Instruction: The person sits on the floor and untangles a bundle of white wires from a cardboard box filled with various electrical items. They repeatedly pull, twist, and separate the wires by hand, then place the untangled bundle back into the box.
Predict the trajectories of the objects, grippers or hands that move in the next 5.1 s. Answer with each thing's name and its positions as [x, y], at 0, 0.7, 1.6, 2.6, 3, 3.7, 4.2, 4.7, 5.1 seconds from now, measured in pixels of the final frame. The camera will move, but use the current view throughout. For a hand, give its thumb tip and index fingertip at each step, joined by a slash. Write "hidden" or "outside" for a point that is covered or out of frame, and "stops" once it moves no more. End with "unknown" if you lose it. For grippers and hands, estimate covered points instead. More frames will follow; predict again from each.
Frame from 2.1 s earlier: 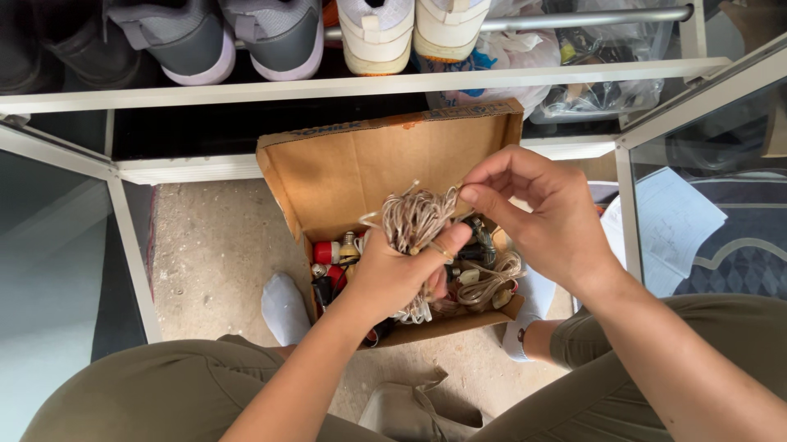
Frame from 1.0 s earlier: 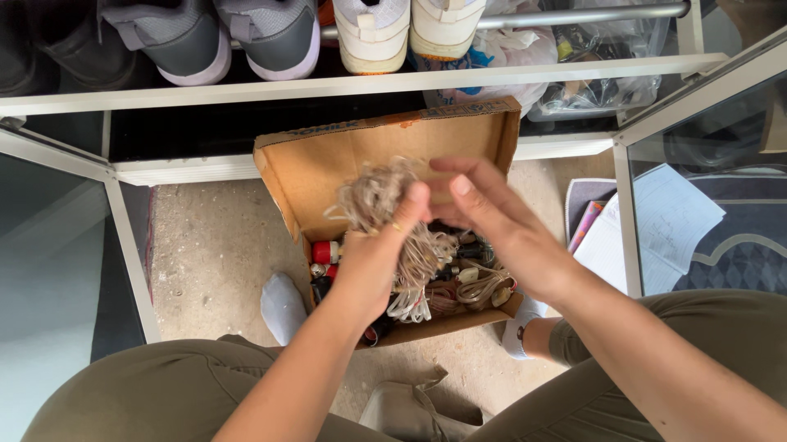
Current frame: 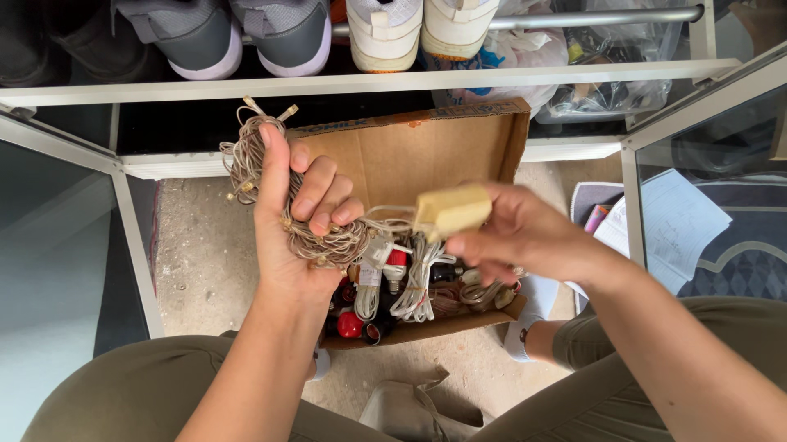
bundle of beige string-light wires: [293, 203] [361, 195] [401, 211] [411, 216] [406, 219] [261, 187] [396, 206] [414, 221] [408, 213]
left hand: [259, 135]/[295, 174] [403, 168]/[395, 185] [446, 215]/[437, 222] [459, 217]/[451, 208] [449, 213]/[441, 189] [235, 129]/[271, 157] [440, 199]/[428, 224] [460, 230]/[457, 228] [454, 216]/[442, 217]
right hand: [448, 242]/[435, 224] [458, 268]/[454, 266] [475, 205]/[472, 197] [462, 203]/[458, 190] [446, 221]/[438, 201] [494, 223]/[480, 223] [455, 237]/[444, 227] [462, 210]/[463, 195] [469, 199]/[463, 191]

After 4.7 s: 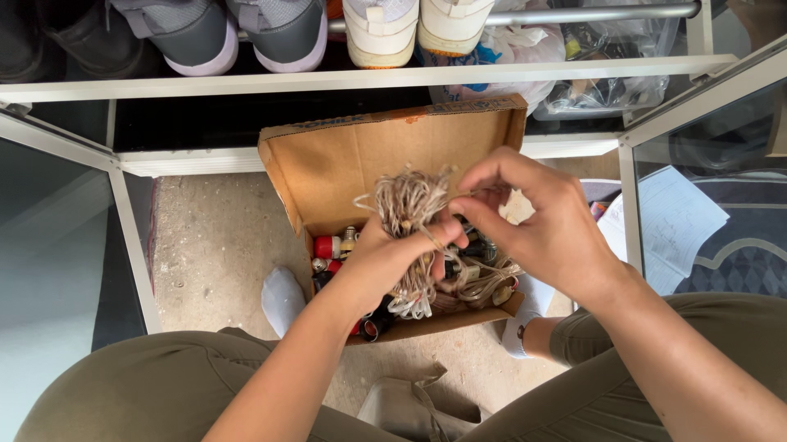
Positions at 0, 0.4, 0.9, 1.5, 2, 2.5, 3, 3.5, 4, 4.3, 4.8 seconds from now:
bundle of beige string-light wires: [409, 219] [403, 210] [406, 213] [315, 183] [255, 175] [398, 209] [393, 217] [405, 221] [395, 211] [382, 213] [373, 250]
left hand: [455, 227]/[453, 225] [449, 213]/[438, 215] [465, 213]/[454, 219] [323, 142]/[347, 164] [250, 125]/[271, 156] [436, 196]/[437, 210] [430, 203]/[423, 232] [448, 225]/[439, 233] [427, 183]/[422, 220] [390, 163]/[387, 186] [411, 235]/[405, 233]
right hand: [457, 207]/[458, 192] [464, 196]/[458, 188] [454, 190]/[448, 179] [439, 221]/[424, 220] [488, 212]/[474, 210] [442, 241]/[438, 221] [451, 219]/[444, 205] [455, 186]/[454, 162] [454, 180]/[449, 168] [434, 208]/[419, 196] [419, 263]/[414, 242]

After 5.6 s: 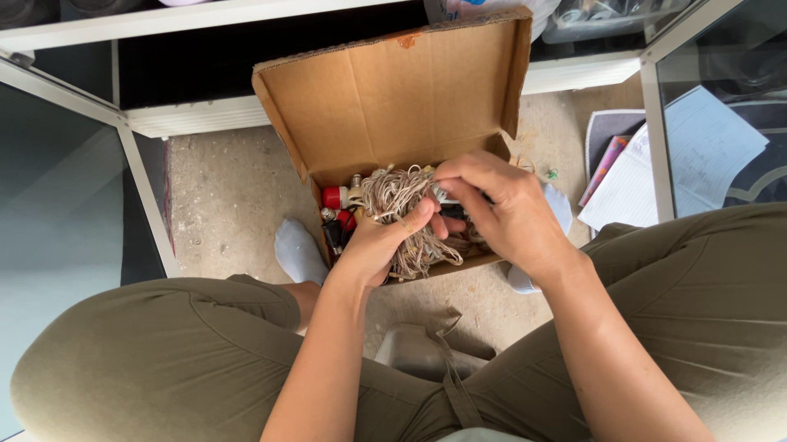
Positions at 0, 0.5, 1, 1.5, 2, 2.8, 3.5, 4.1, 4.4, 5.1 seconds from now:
bundle of beige string-light wires: [403, 211] [403, 198] [381, 198] [296, 191] [438, 204] [452, 198] [440, 214] [422, 216] [420, 217] [413, 206]
yellow rubber band: [521, 166] [521, 166] [521, 166] [521, 166] [521, 166] [521, 166] [521, 166] [521, 166] [534, 152] hidden
left hand: [430, 199]/[442, 195] [432, 187]/[426, 218] [389, 178]/[398, 175] [321, 158]/[314, 162] [442, 223]/[435, 205] [455, 219]/[436, 200] [454, 231]/[441, 226] [438, 228]/[427, 213] [436, 230]/[416, 207] [430, 220]/[417, 198]
right hand: [448, 184]/[444, 173] [447, 163]/[448, 144] [410, 210]/[407, 164] [514, 124]/[507, 104] [398, 214]/[417, 160] [436, 193]/[447, 179] [450, 168]/[452, 152] [543, 165]/[546, 156] [531, 163]/[537, 158] [552, 119]/[560, 109]

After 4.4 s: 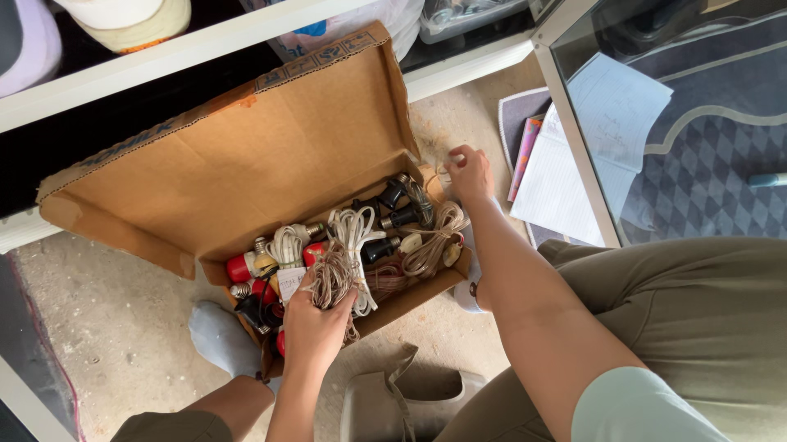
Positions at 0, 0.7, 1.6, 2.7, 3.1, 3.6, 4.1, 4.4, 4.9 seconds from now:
bundle of beige string-light wires: [333, 277] [319, 273] [263, 264] [299, 281] [268, 277] [269, 274] [275, 292] [276, 294] [249, 293]
yellow rubber band: [440, 174] hidden hidden outside outside outside hidden hidden hidden
left hand: [353, 290]/[327, 264] [340, 286]/[323, 260] [277, 286]/[267, 277] [330, 313]/[328, 274] [312, 302]/[306, 274] [311, 295]/[300, 280] [327, 319]/[319, 278] [332, 334]/[328, 291] [306, 320]/[298, 300]
right hand: [449, 165]/[454, 158] [456, 121]/[462, 109] [326, 279]/[319, 246] [322, 332]/[292, 203] [318, 311]/[303, 247] [302, 298]/[291, 280] [309, 272]/[304, 272] [310, 269]/[304, 269] [348, 261]/[318, 270]

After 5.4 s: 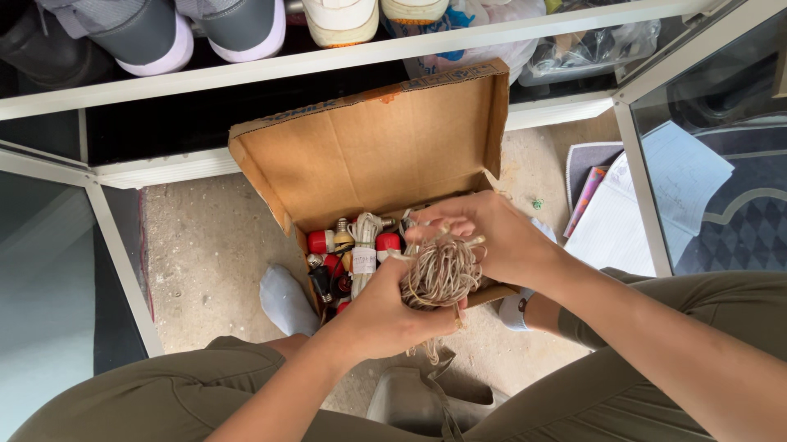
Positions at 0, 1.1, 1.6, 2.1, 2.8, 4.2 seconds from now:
bundle of beige string-light wires: [439, 273] [432, 271] [437, 178] [381, 240] [377, 234] [394, 235]
yellow rubber band: [430, 298] [411, 281] [459, 188] [391, 280] hidden [403, 281]
left hand: [461, 319]/[462, 304] [418, 314]/[419, 296] [396, 205]/[340, 168] [395, 222]/[376, 205] [408, 242]/[365, 184] [416, 250]/[379, 196]
right hand: [435, 265]/[411, 220] [429, 306]/[408, 262] [450, 203]/[471, 174] [438, 249]/[432, 246] [537, 205]/[555, 199] [461, 217]/[463, 213]

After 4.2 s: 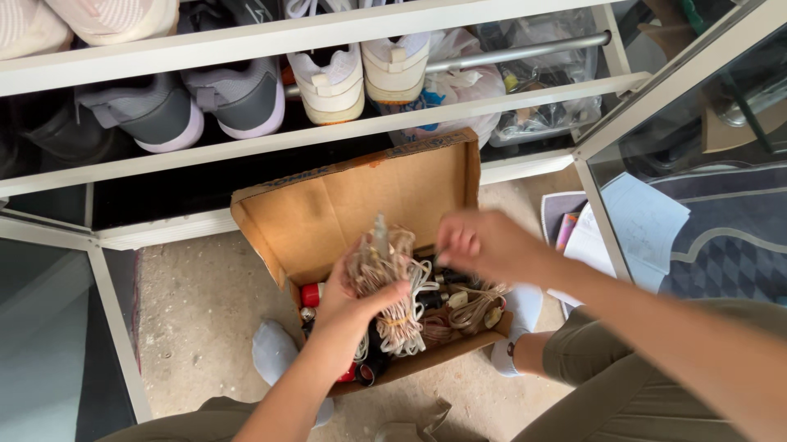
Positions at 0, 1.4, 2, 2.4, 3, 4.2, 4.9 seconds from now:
bundle of beige string-light wires: [386, 280] [384, 275] [424, 296] [430, 286] [404, 258] [450, 248] [442, 259]
green rubber band: hidden [439, 346] [445, 214] [424, 249] [459, 214] [455, 214] hidden
left hand: [407, 292]/[370, 245] [404, 289]/[379, 241] [438, 330]/[416, 240] [436, 320]/[391, 237] [415, 282]/[368, 210] [404, 262]/[408, 237] [415, 269]/[429, 244]
right hand: [444, 261]/[446, 258] [434, 350]/[412, 329] [459, 279]/[417, 212] [450, 335]/[404, 238] [440, 251]/[449, 174] [445, 269]/[418, 202] [432, 282]/[424, 241]

